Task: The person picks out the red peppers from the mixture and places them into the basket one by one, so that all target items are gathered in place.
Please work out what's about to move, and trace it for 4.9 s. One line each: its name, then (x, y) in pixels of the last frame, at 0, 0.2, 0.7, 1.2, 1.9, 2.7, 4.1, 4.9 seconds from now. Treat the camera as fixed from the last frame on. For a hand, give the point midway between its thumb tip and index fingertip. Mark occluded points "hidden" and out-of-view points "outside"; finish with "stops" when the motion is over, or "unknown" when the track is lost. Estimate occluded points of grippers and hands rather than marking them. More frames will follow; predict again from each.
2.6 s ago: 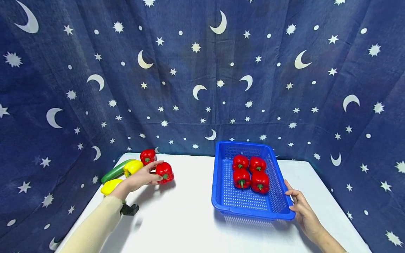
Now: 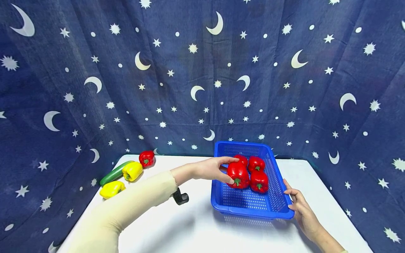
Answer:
red bell pepper: (237, 175) (242, 180) (256, 186) (263, 191) (266, 195) (268, 200) (265, 203) (266, 203)
left hand: (239, 172) (244, 177) (257, 185) (265, 189) (268, 195) (270, 199) (265, 200) (266, 201)

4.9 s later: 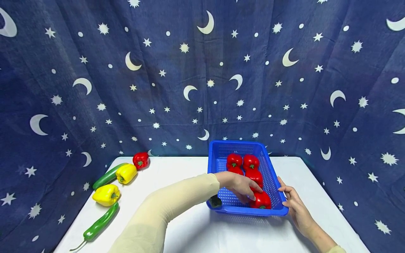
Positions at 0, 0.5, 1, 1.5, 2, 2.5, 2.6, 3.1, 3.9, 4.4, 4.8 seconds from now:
left hand: (260, 199) (259, 188) (253, 178) (234, 163) (209, 155) (182, 153) (179, 153) (155, 150) (144, 156) stops

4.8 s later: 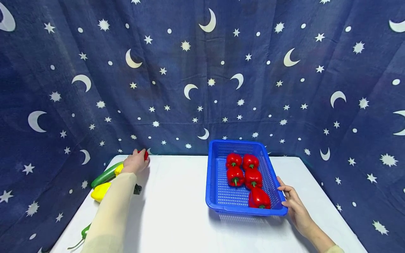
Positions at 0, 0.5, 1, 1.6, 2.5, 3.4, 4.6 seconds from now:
red bell pepper: (144, 156) (145, 157) (148, 159) (161, 168) (169, 177) stops
left hand: (145, 156) (144, 159) (148, 160) (164, 167) (172, 170) (168, 173) (168, 174)

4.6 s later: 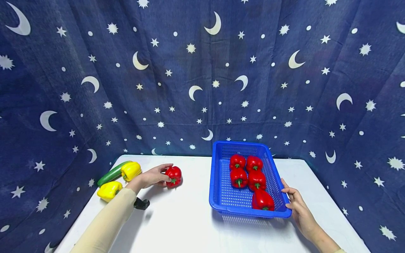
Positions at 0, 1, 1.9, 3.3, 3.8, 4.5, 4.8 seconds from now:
red bell pepper: (173, 176) (173, 177) (172, 173) (189, 166) (198, 166) (212, 171) (219, 174)
left hand: (172, 174) (173, 175) (171, 170) (188, 163) (197, 163) (212, 168) (220, 171)

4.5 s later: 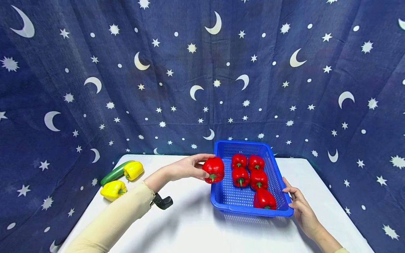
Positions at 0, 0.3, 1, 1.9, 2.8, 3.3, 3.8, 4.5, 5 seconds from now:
red bell pepper: (213, 170) (221, 173) (235, 179) (237, 187) (242, 193) stops
left hand: (213, 167) (221, 170) (235, 178) (239, 187) (245, 193) (243, 193) stops

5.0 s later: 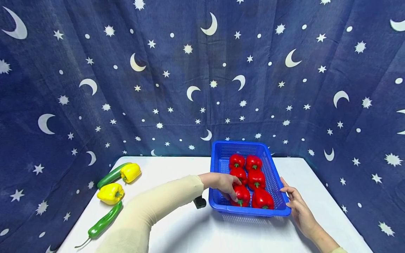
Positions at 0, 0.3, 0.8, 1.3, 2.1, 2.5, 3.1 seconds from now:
left hand: (241, 196) (241, 197) (240, 197) (240, 195) (238, 178) (210, 169) (164, 175)

